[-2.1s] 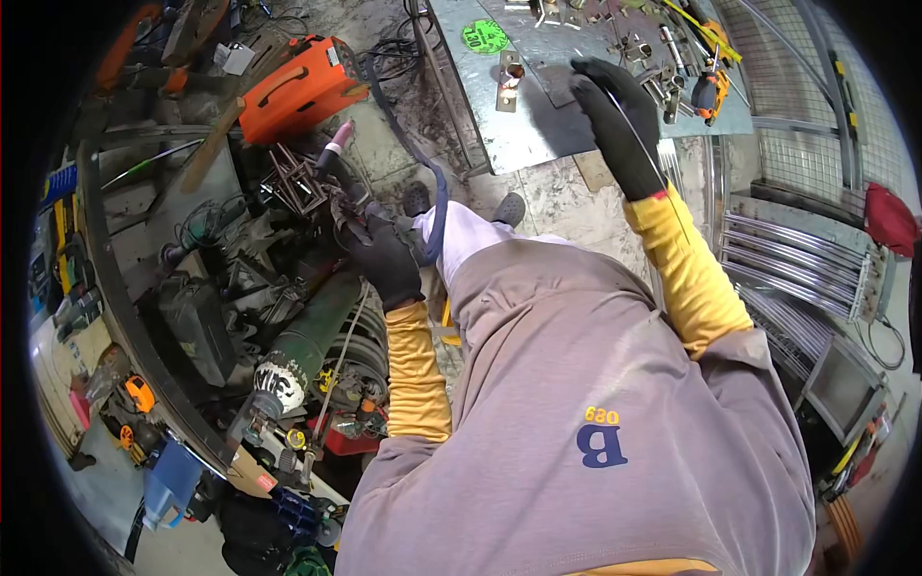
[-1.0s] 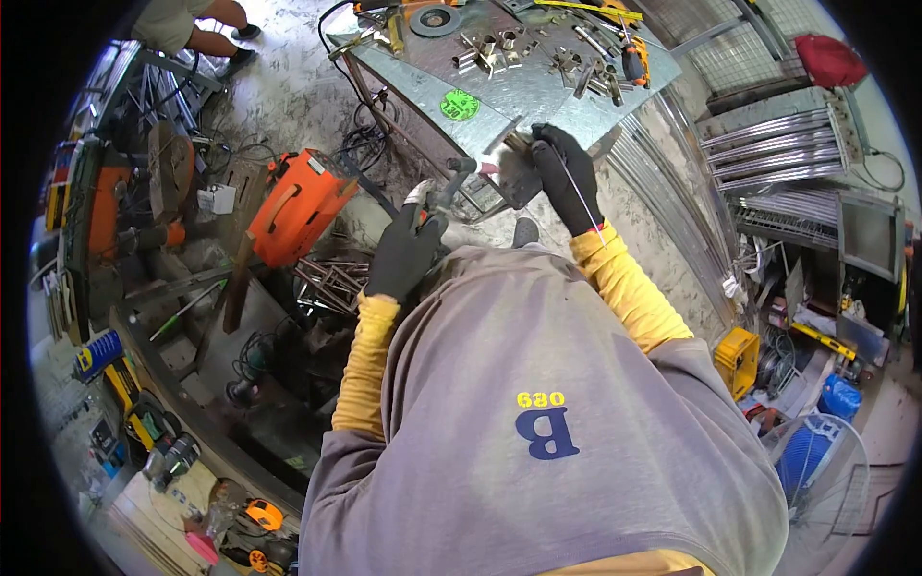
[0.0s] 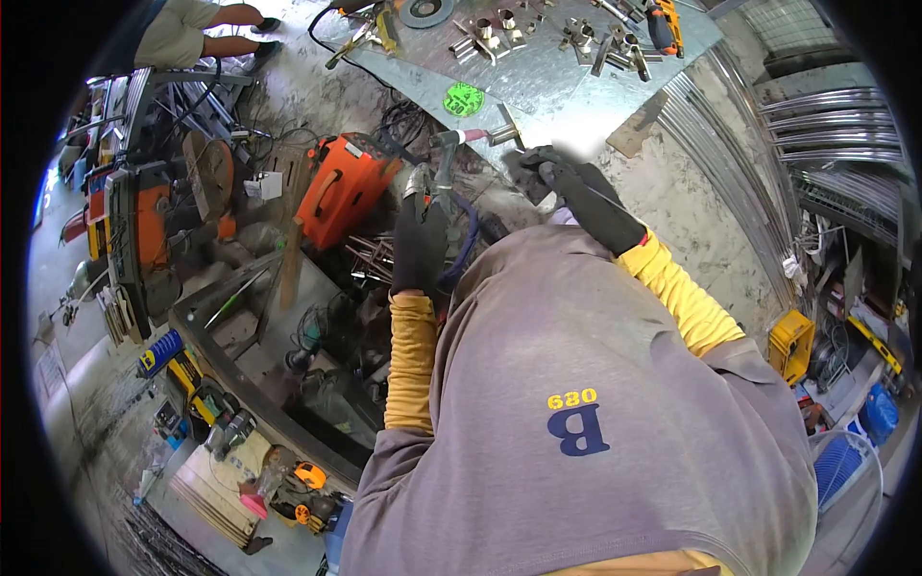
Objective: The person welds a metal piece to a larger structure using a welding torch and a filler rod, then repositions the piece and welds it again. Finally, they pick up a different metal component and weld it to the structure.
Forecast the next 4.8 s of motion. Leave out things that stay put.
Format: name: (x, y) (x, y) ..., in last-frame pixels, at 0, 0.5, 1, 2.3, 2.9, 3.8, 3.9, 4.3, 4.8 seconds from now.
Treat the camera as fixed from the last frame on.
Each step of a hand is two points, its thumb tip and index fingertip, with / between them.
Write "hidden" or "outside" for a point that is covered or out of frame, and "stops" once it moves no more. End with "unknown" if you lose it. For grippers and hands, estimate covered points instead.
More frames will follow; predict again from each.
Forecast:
thin filler rod: (594, 192) (594, 189) (598, 174) (579, 173) (579, 171) (581, 174) (580, 174) (583, 175) (591, 171)
left hand: (437, 206)/(431, 181) (439, 198)/(444, 200) (454, 214)/(456, 211) (446, 191)/(459, 192) (450, 194)/(460, 190) (449, 193)/(460, 195) (449, 189)/(461, 192) (449, 190)/(455, 177) (453, 200)/(460, 200)
right hand: (544, 166)/(521, 160) (558, 152)/(537, 148) (550, 151)/(532, 142) (533, 155)/(522, 141) (532, 152)/(520, 139) (532, 149)/(522, 137) (533, 149)/(522, 137) (531, 150)/(521, 139) (549, 150)/(533, 145)

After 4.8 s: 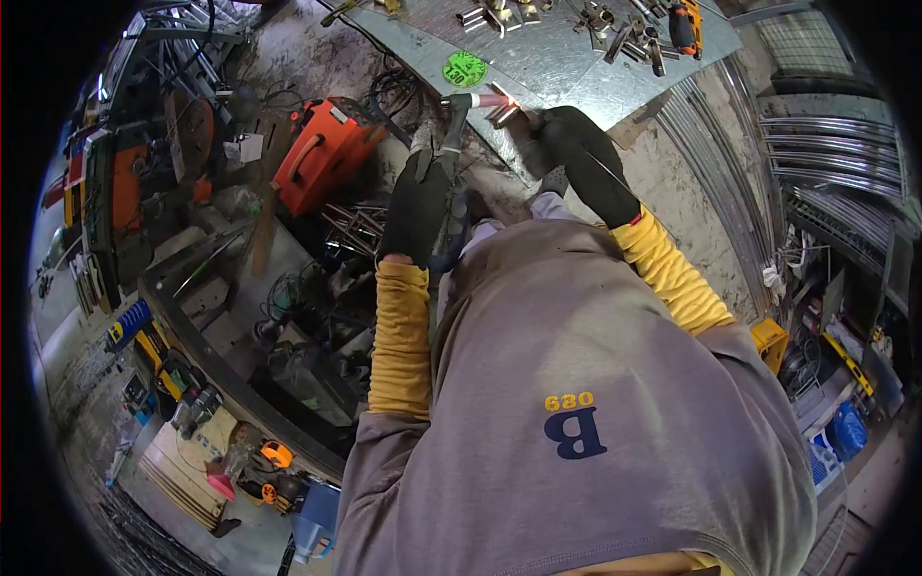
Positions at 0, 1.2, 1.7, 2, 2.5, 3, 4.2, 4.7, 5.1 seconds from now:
thin filler rod: (594, 158) (591, 167) (588, 166) (586, 164) (585, 163) (591, 163) (592, 200) (584, 202) (583, 198)
left hand: (442, 174)/(449, 175) (439, 157)/(437, 135) (438, 163)/(436, 135) (441, 169)/(445, 153) (439, 157)/(435, 135) (440, 170)/(444, 138) (444, 176)/(437, 145) stops
right hand: (552, 132)/(535, 124) (537, 130)/(525, 117) (532, 141)/(526, 129) (537, 132)/(523, 119) (537, 132)/(524, 119) (543, 136)/(532, 124) (555, 163)/(548, 139) (543, 163)/(531, 136) (542, 162)/(530, 140)

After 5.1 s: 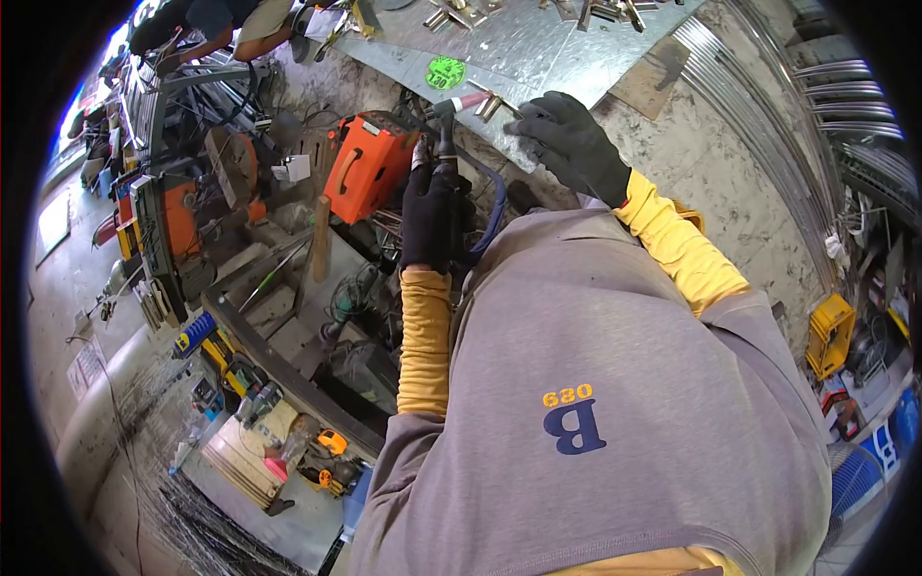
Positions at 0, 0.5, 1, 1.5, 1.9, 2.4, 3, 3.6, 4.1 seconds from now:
TIG welding torch with pink nozzle: (447, 140) (446, 137) (447, 136) (448, 138) (430, 160) (430, 148) (413, 163) (416, 189) (404, 176)
thin filler rod: (582, 176) (579, 169) (579, 167) (583, 177) (590, 175) (569, 150) (560, 155) (557, 141) (600, 136)
left hand: (446, 165)/(431, 144) (444, 162)/(429, 140) (447, 158)/(432, 143) (448, 160)/(434, 142) (444, 181)/(448, 186) (456, 177)/(442, 162) (434, 194)/(427, 183) (433, 223)/(416, 193) (428, 207)/(415, 188)
right hand: (534, 146)/(514, 127) (531, 141)/(511, 124) (530, 136)/(513, 121) (538, 144)/(522, 128) (534, 142)/(516, 122) (530, 130)/(526, 106) (518, 142)/(520, 108) (527, 119)/(520, 97) (554, 104)/(539, 85)

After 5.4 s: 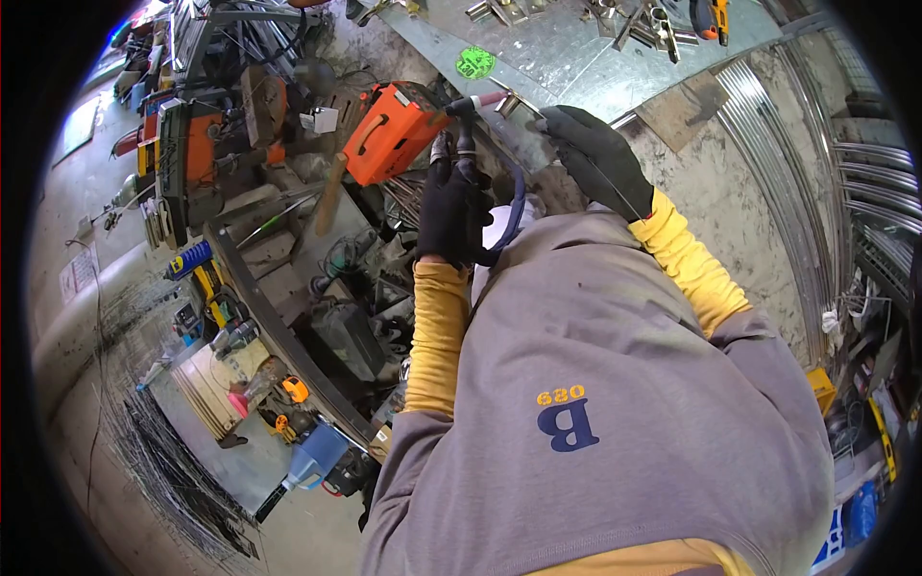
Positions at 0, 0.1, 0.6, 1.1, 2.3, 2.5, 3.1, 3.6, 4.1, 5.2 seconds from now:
thin filler rod: (602, 176) (602, 177) (607, 169) (600, 157) (602, 151) (601, 151) (598, 160) (599, 151) stops

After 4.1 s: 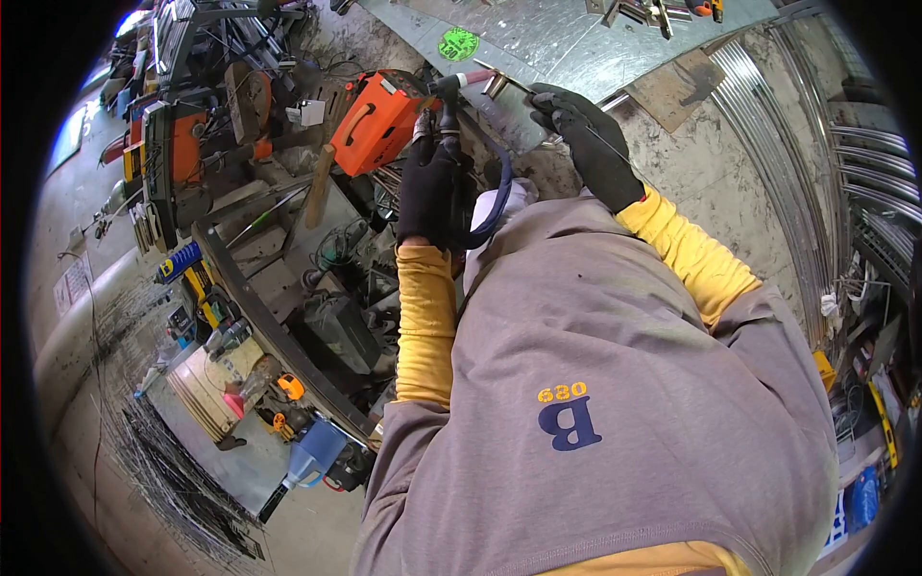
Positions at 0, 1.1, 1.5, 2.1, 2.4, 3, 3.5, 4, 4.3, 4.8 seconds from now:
right hand: (558, 113)/(537, 95) (557, 112)/(539, 92) (556, 113)/(538, 92) (558, 112)/(539, 95) (559, 114)/(541, 98) (558, 112)/(540, 98) (558, 113)/(538, 102) (559, 115)/(539, 101) (549, 130)/(540, 105) (556, 116)/(538, 100)

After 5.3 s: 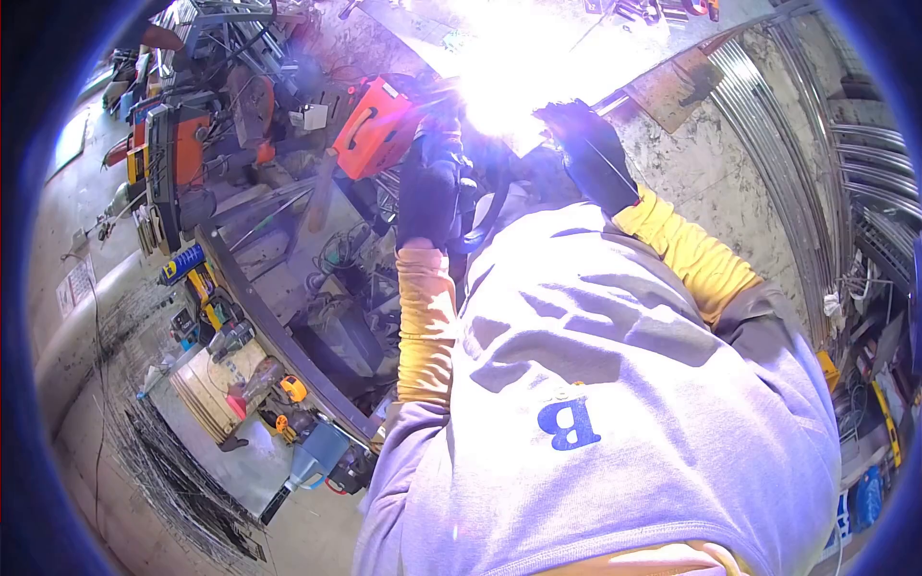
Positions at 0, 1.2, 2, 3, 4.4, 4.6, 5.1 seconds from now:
thin filler rod: (591, 144) (586, 158) stops

